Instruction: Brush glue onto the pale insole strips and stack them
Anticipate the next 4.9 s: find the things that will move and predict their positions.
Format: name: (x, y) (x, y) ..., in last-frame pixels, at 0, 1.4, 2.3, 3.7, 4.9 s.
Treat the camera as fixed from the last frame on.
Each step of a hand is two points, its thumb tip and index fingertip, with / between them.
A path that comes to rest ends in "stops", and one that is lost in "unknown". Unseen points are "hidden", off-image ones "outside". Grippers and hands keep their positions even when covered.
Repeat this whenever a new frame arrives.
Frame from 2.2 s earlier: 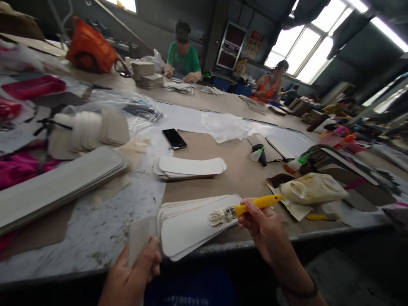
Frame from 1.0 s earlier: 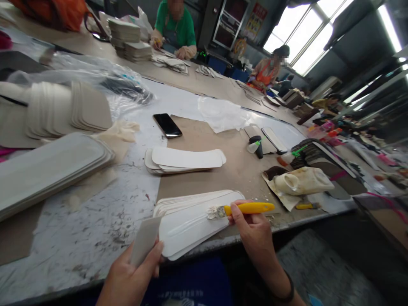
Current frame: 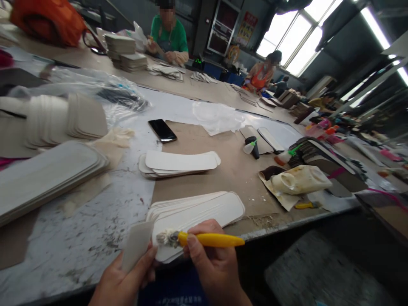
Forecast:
yellow-handled glue brush: (199, 240) (187, 235) (205, 251) (171, 219) (235, 204)
bunch of thin translucent strips: (136, 251) (142, 273) (152, 275) (131, 242) hidden
pale rounded insole strip: (201, 222) (201, 222) (201, 222) (201, 222) (193, 228)
left hand: (161, 245)/(153, 265) (173, 252)/(177, 265) (180, 252)/(173, 271) (155, 228)/(146, 249) unknown
right hand: (196, 238)/(190, 237) (164, 237)/(175, 254) (188, 238)/(184, 246) (166, 229)/(175, 228) (232, 208)/(231, 206)

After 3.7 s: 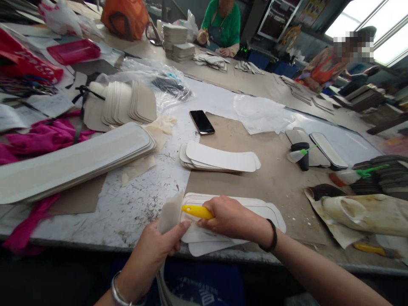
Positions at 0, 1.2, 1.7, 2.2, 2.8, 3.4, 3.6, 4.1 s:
yellow-handled glue brush: (203, 213) (272, 218) (271, 217) (294, 227) (306, 253) (290, 183) (275, 181) (316, 201)
bunch of thin translucent strips: (169, 225) hidden hidden hidden (163, 240) (178, 183) (183, 181) (168, 214)
pale rounded insole strip: (229, 226) (219, 230) (220, 229) (220, 227) (236, 233) (234, 186) (230, 184) (230, 189)
thin translucent strip: (226, 228) (218, 228) (218, 227) (220, 226) (235, 232) (234, 186) (230, 185) (230, 189)
right hand: (199, 223)/(205, 224) (269, 223)/(265, 219) (270, 222)/(267, 217) (289, 222)/(283, 228) (289, 226)/(285, 234) (271, 182)/(282, 192) (260, 183)/(274, 191) (318, 185)/(289, 195)

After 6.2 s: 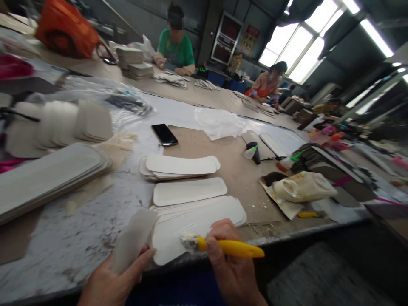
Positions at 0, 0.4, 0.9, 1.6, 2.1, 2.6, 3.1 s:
yellow-handled glue brush: (220, 247) (179, 237) (198, 235) (187, 223) (169, 228) (238, 213) (229, 210)
bunch of thin translucent strips: (132, 244) (136, 257) (130, 271) (129, 262) (136, 253) (139, 246) (140, 243)
thin translucent strip: hidden hidden (175, 228) (215, 246) (199, 229) stops
left hand: (155, 247)/(146, 256) (156, 258)/(153, 288) (165, 250)/(161, 253) (153, 242)/(147, 267) (163, 235)/(152, 257) (162, 240)/(147, 268) (164, 238)/(153, 261)
right hand: (212, 245)/(207, 254) (146, 253)/(160, 253) (179, 224)/(179, 241) (179, 238)/(190, 243) (169, 237)/(177, 235) (238, 212)/(236, 217) (237, 207)/(234, 212)

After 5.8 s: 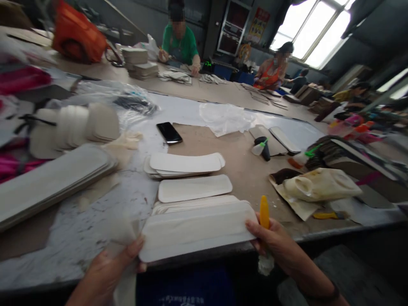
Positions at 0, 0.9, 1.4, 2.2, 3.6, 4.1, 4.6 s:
yellow-handled glue brush: (265, 234) (243, 174) (243, 173) (247, 171) (315, 182) (335, 184) (284, 216)
bunch of thin translucent strips: hidden (142, 185) (145, 187) hidden hidden hidden (146, 226)
pale rounded insole strip: (198, 232) (194, 182) (196, 182) (193, 189) stops
thin translucent strip: (198, 231) (194, 183) (196, 183) (193, 189) stops
right hand: (244, 221)/(253, 236) (230, 178)/(239, 184) (230, 178)/(239, 185) (239, 171)/(243, 179) (305, 183)/(302, 183) (326, 184)/(324, 187) (280, 208)/(276, 209)

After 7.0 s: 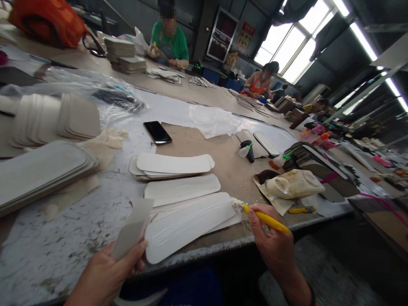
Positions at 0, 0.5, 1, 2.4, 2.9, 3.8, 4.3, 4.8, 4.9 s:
yellow-handled glue brush: (261, 218) (187, 240) (239, 239) (234, 206) (227, 202) (249, 214) (237, 184) (233, 171) (234, 170)
bunch of thin translucent strips: (131, 234) (128, 270) (155, 305) (132, 238) (128, 239) (120, 240) (118, 202) (123, 187) (125, 184)
pale rounded insole strip: (189, 226) (189, 226) (189, 226) (191, 227) (187, 230) (190, 226) (184, 197) (187, 181) (188, 181)
thin translucent strip: hidden (154, 226) (213, 255) (189, 227) (186, 231) (188, 226) (184, 198) (188, 183) (189, 183)
left hand: (149, 238)/(143, 250) (157, 252)/(163, 266) (173, 296)/outside (154, 236)/(139, 264) unknown
right hand: (256, 213)/(252, 211) (167, 232)/(169, 234) (233, 211)/(236, 215) (228, 207)/(230, 211) (225, 206)/(229, 208) (231, 206)/(238, 216) (222, 185)/(231, 197) (221, 172)/(231, 184) (222, 171)/(230, 183)

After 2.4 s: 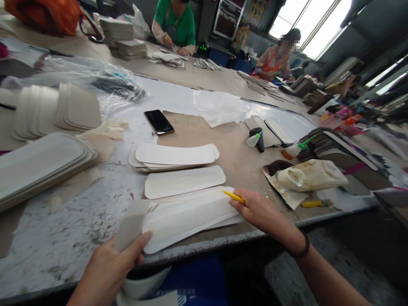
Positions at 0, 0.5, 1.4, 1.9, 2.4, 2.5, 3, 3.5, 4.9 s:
yellow-handled glue brush: (238, 199) (231, 195) (255, 209) (241, 177) (238, 162) (238, 160) (238, 162) (225, 168) (249, 209)
bunch of thin translucent strips: (129, 231) (125, 232) (115, 234) (111, 196) (115, 180) (117, 177) (124, 180) (129, 178) (137, 228)
pale rounded insole strip: (190, 221) (188, 223) (188, 220) (182, 191) (185, 173) (187, 173) (184, 179) (182, 180) (179, 182)
thin translucent strip: (190, 220) (188, 223) (188, 220) (183, 192) (187, 175) (188, 175) (184, 181) (182, 181) (179, 182)
right hand: (232, 201)/(234, 205) (228, 199)/(233, 201) (234, 200)/(243, 210) (224, 177)/(234, 190) (224, 164)/(235, 176) (225, 162)/(234, 175) (225, 163)/(235, 176) (220, 170)/(227, 177) (241, 201)/(242, 206)

